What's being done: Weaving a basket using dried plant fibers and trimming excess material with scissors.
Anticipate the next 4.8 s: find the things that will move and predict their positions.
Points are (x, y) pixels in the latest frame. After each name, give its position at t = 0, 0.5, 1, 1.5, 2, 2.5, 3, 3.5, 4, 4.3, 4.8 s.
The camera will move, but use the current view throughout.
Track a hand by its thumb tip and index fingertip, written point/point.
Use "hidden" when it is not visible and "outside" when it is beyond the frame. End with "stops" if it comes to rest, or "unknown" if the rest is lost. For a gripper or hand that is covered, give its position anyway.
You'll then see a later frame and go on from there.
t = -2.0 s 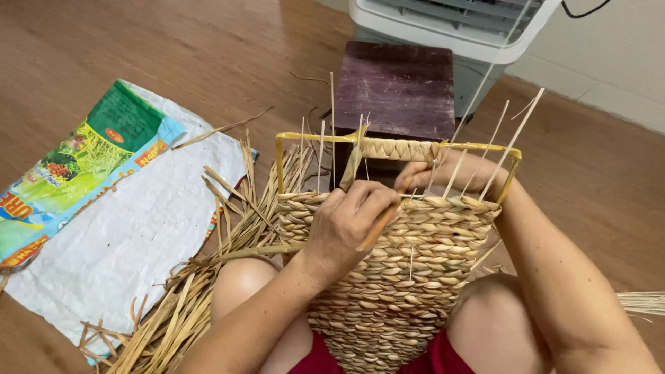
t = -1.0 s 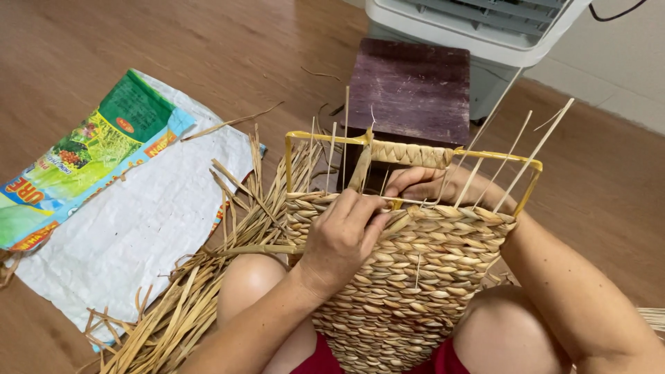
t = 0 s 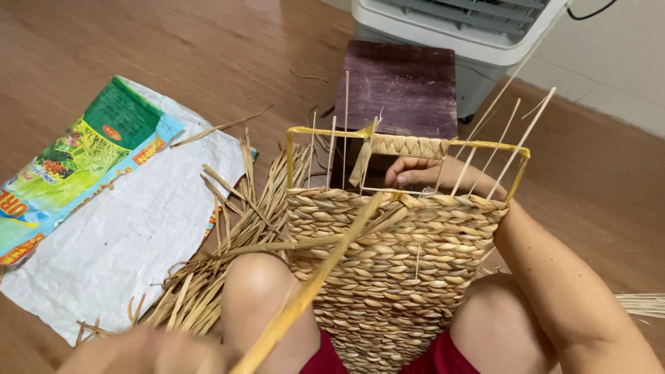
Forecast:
woven basket with yellow wire frame: (391, 258) (384, 263) (378, 265) (374, 261) (383, 261) (387, 255) stops
yellowish dried fiber strand: (310, 289) (294, 274) (260, 254) (257, 198) (248, 208) (261, 227) (225, 231) (356, 187) (282, 158) (329, 159) (342, 180)
dark-tipped dried fiber strand: (281, 245) (281, 245) (281, 245) (256, 249) (264, 143) (254, 173) (354, 187) (202, 199) (203, 184) (212, 211) (342, 202)
left hand: (172, 324)/(203, 309) (369, 218)/(373, 196) (319, 205)/(329, 198) (365, 208)/(371, 188) (376, 204)/(364, 197) (385, 209)/(387, 209) (352, 188)/(339, 185) (352, 192)/(346, 183) (360, 171)/(358, 161) (376, 162)/(375, 155) (331, 191)/(321, 161)
right hand: (397, 181)/(388, 184) (619, 130)/(603, 138) (396, 192)/(410, 177) (437, 163)/(431, 157) (384, 180)/(386, 175) (386, 174)/(389, 166) (380, 177)/(384, 173) (366, 205)/(363, 175) (375, 170)/(376, 166) (393, 166)/(388, 165) (371, 174)/(372, 169)

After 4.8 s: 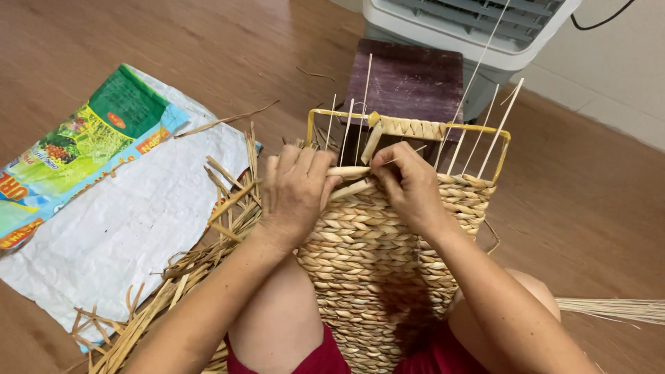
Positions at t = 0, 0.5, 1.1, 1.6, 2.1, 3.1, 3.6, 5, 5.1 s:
yellowish dried fiber strand: (348, 171) (271, 171) (258, 224) (250, 146) (378, 56) (299, 240) (263, 297) (284, 157) (301, 170)
dark-tipped dried fiber strand: (348, 190) (238, 224) (187, 171) (264, 176) (335, 196) (213, 170) (217, 160) (208, 182) (215, 192)
left hand: (337, 181)/(329, 151) (354, 213)/(362, 168) (309, 175)/(305, 163) (54, 165)/(142, 188) (367, 157)/(359, 149) (311, 171)/(307, 159) (328, 178)/(337, 164) (347, 155)/(349, 148) (349, 149)/(346, 148)
right hand: (376, 167)/(378, 162) (376, 165)/(377, 158) (353, 172)/(355, 162) (356, 164)/(359, 161) (376, 157)/(373, 152) (359, 160)/(362, 155) (353, 178)/(350, 162) (358, 158)/(357, 155) (361, 154)/(360, 152)

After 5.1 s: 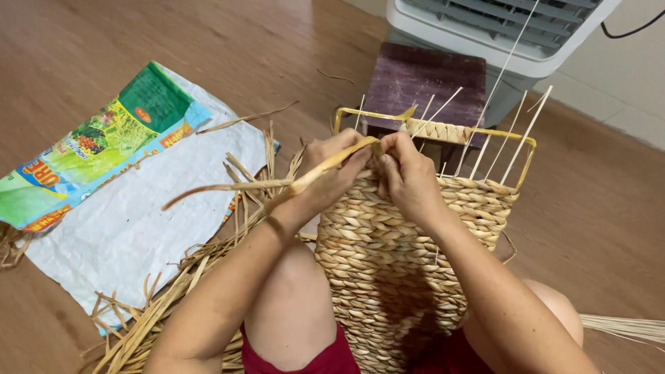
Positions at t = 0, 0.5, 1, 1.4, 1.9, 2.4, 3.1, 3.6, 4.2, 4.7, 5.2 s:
yellowish dried fiber strand: (322, 168) (334, 166) (339, 173) (221, 190) (300, 74) (244, 130) (333, 179) (237, 147) (309, 196) stops
dark-tipped dried fiber strand: (239, 186) (345, 183) (335, 187) (247, 168) (168, 108) (326, 175) (275, 161) (204, 149) (300, 98) (359, 74) (358, 116)
left hand: (370, 149)/(367, 148) (337, 176)/(321, 127) (338, 204)/(332, 174) (338, 185)/(333, 168) (333, 162)/(332, 153) (341, 170)/(328, 132) (331, 189)/(321, 176) (343, 189)/(326, 182) (325, 147)/(337, 140) (314, 141)/(323, 143) (286, 134)/(293, 138)
right hand: (382, 155)/(381, 153) (365, 166)/(359, 158) (360, 160)/(365, 155) (349, 177)/(345, 165) (350, 158)/(352, 151) (350, 165)/(341, 157) (354, 150)/(358, 143) (332, 165)/(336, 157) (345, 175)/(344, 144) (350, 174)/(345, 150) (360, 182)/(346, 165)

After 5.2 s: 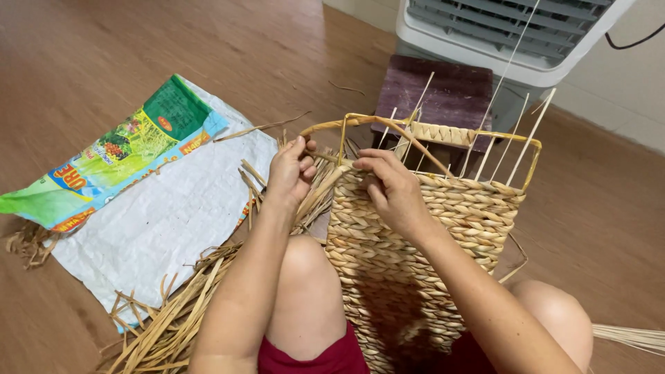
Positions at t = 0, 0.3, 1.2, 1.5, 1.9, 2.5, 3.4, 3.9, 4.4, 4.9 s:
woven basket with yellow wire frame: (416, 247) (416, 250) (409, 248) (401, 247) (400, 250) (405, 248) (410, 249) (405, 244) stops
metal scissors: hidden hidden hidden hidden hidden hidden (511, 239) (449, 199) (436, 186) (467, 196)
dark-tipped dried fiber strand: (369, 119) (277, 156) (263, 139) (261, 144) (253, 147) (258, 141) (294, 156) stops
left hand: (300, 136)/(306, 140) (264, 138)/(280, 143) (313, 151)/(328, 158) (303, 149)/(316, 158) (295, 149)/(309, 159) (296, 152)/(297, 166) (406, 154)/(401, 150) (405, 157)/(406, 151) (406, 151)/(404, 144) (390, 160)/(392, 151)
right hand: (372, 181)/(359, 165) (368, 183)/(356, 172) (484, 319)/(485, 315) unknown

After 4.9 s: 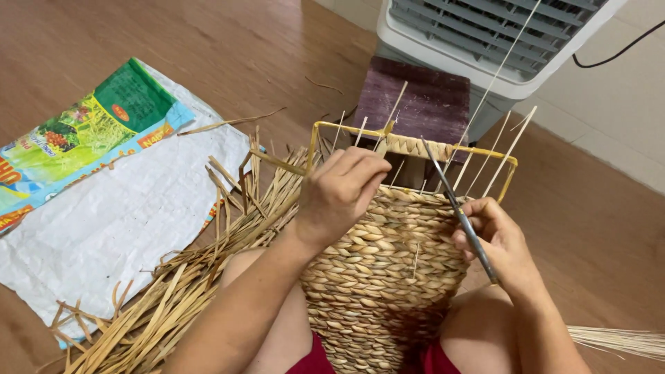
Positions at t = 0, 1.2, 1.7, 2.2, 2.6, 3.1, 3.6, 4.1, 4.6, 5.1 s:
metal scissors: (455, 206) (459, 219) (445, 212) (465, 227) (481, 222) (467, 211) (462, 210) (516, 210) (491, 207) (487, 207)
long thin pale stick: (498, 73) (498, 73) (498, 73) (498, 73) (498, 73) (498, 73) (498, 73) (498, 73) (572, 104) (542, 87)
left hand: (381, 167)/(383, 158) (396, 150)/(397, 142) (413, 170)/(401, 167) (409, 153)/(406, 141) (420, 172)/(430, 171) (437, 178)/(426, 180) (440, 181)/(430, 181) (453, 175)/(452, 155) (460, 164)/(455, 159) (471, 132)/(464, 131)
right hand: (456, 232)/(465, 216) (467, 254)/(487, 234) (459, 246)/(479, 223) (482, 262)/(501, 237) (494, 259)/(523, 242) (485, 246)/(511, 228) (477, 246)/(509, 223) (503, 233)/(516, 225) (490, 230)/(495, 220) (486, 231)/(491, 221)

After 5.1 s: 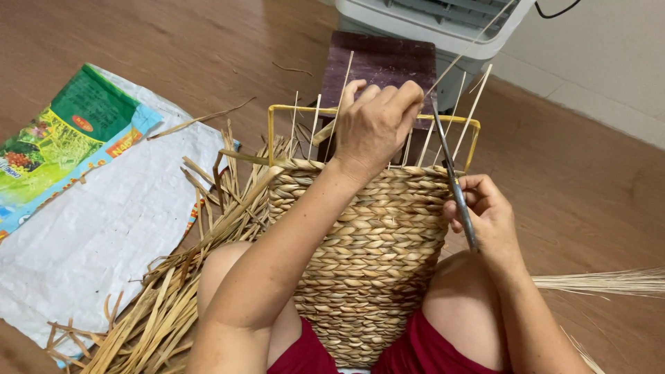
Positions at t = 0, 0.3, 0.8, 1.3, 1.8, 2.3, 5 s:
metal scissors: (451, 175) (454, 174) (447, 180) (436, 182) (434, 183) (488, 160) hidden
long thin pale stick: (473, 44) (468, 44) (450, 45) (459, 43) (434, 34) (473, 90) hidden
left hand: (421, 100)/(414, 100) (429, 90)/(420, 92) (426, 101)/(420, 102) (431, 103)/(426, 104) (423, 85)/(420, 89) (436, 137)/(429, 134) (349, 158)/(350, 150)
right hand: (452, 198)/(456, 188) (455, 200)/(460, 190) (449, 216)/(471, 199) (438, 217)/(462, 200) (442, 219)/(459, 206) (466, 183)/(485, 174) unknown

